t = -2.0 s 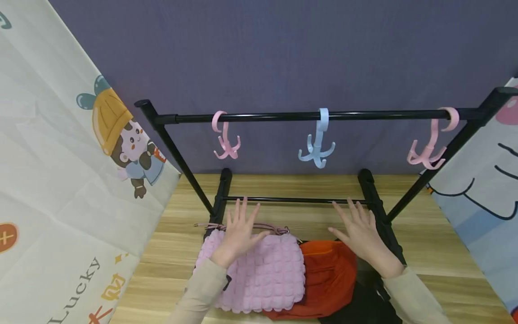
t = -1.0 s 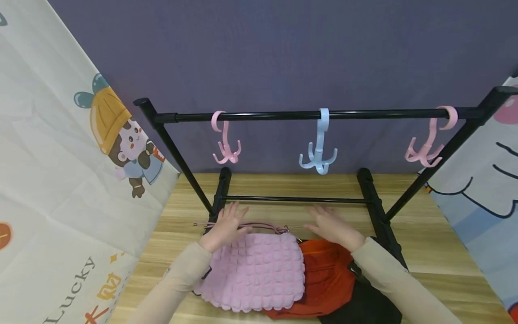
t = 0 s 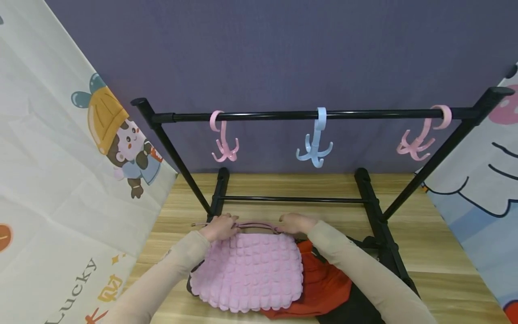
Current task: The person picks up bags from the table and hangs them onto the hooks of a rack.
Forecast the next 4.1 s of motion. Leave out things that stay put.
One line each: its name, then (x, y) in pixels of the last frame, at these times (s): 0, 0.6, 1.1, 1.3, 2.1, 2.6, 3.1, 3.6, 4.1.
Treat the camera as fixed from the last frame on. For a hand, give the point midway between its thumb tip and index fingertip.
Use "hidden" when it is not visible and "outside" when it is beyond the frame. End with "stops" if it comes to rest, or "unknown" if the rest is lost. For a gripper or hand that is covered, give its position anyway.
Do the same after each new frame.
pink quilted handbag: (248, 272) (248, 273) (247, 273) (247, 273) (247, 274) (247, 275) (247, 274) (246, 267) (243, 253)
left hand: (241, 225) (236, 228) (233, 228) (231, 230) (229, 224) (224, 224) (219, 221) (211, 214) (203, 207)
right hand: (279, 227) (277, 233) (275, 233) (272, 231) (278, 219) (277, 217) (276, 217) (270, 213) (267, 207)

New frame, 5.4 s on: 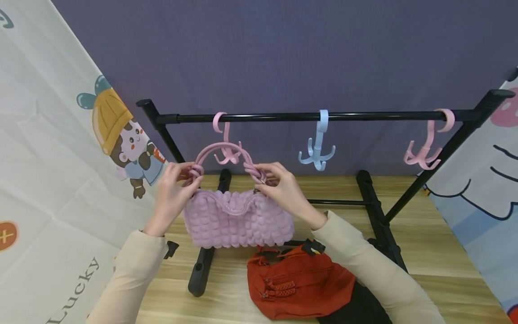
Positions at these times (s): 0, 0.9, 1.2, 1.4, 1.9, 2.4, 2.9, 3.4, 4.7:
pink quilted handbag: (239, 221) (243, 219) (243, 220) (242, 221) (240, 219) (240, 209) (243, 208) stops
left hand: (197, 172) (206, 173) (206, 175) (205, 175) (203, 173) (202, 169) (207, 173) (209, 176) (254, 215)
right hand: (256, 176) (260, 176) (259, 176) (258, 176) (256, 172) (255, 167) (257, 168) (259, 169) (281, 206)

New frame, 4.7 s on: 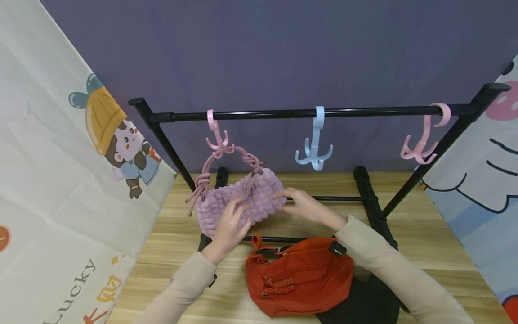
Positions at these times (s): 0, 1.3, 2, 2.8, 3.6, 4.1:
left hand: (251, 213) (271, 251) (273, 256) (266, 252) (265, 255) (264, 257)
right hand: (278, 204) (312, 241) (320, 247) (325, 245) (325, 237) (324, 233)

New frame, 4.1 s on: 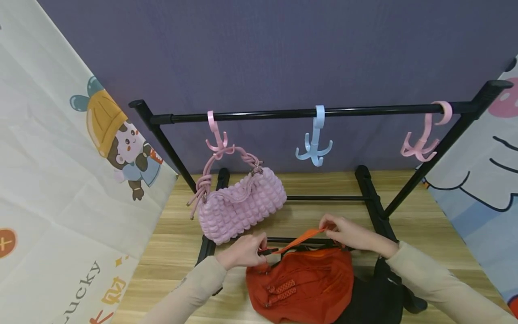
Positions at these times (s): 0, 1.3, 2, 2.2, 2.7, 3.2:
orange waist bag: (300, 284) (301, 256) (304, 236) (304, 232) (304, 221) (300, 217)
left hand: (265, 257) (262, 234) (263, 202) (263, 193) (266, 169) (265, 154)
right hand: (325, 233) (333, 221) (344, 201) (345, 198) (345, 182) (342, 170)

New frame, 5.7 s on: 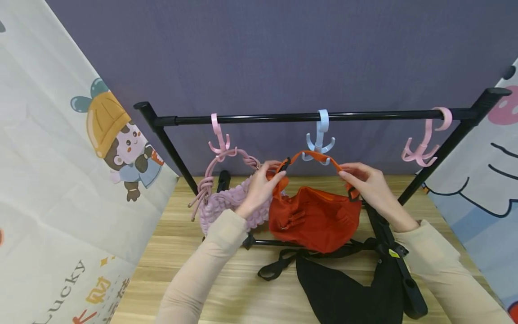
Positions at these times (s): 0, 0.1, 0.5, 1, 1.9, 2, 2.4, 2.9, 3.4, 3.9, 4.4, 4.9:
orange waist bag: (314, 219) (316, 217) (317, 209) (317, 207) stops
left hand: (286, 167) (287, 168) (288, 170) (288, 172) (321, 228) (322, 233) (322, 245) (319, 253) (316, 257) (317, 258) (317, 258) (321, 253)
right hand: (344, 170) (343, 170) (343, 167) (347, 168) (367, 183) (367, 187) (368, 202) (367, 223) (371, 236) (368, 245) (373, 249) (374, 247)

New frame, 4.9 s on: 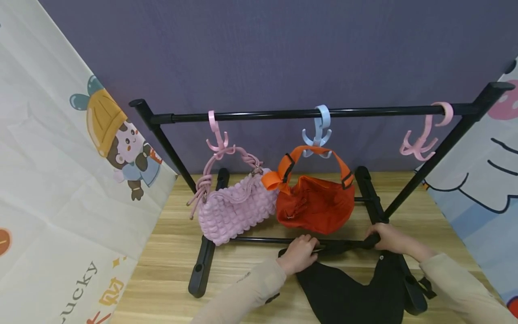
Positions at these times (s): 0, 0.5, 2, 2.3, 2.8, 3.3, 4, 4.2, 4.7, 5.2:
black sling bag: (354, 299) (354, 301) (355, 294) (354, 287) (357, 257) (369, 256) (388, 233) (396, 229) (397, 217) (397, 216)
left hand: (321, 252) (327, 251) (353, 234) (358, 226) (360, 220) (367, 210) (392, 176) (396, 167) (399, 149) (400, 139)
right hand: (376, 247) (374, 241) (374, 230) (372, 226) (385, 222) (407, 200) (444, 166) (452, 155) (460, 144) (461, 143)

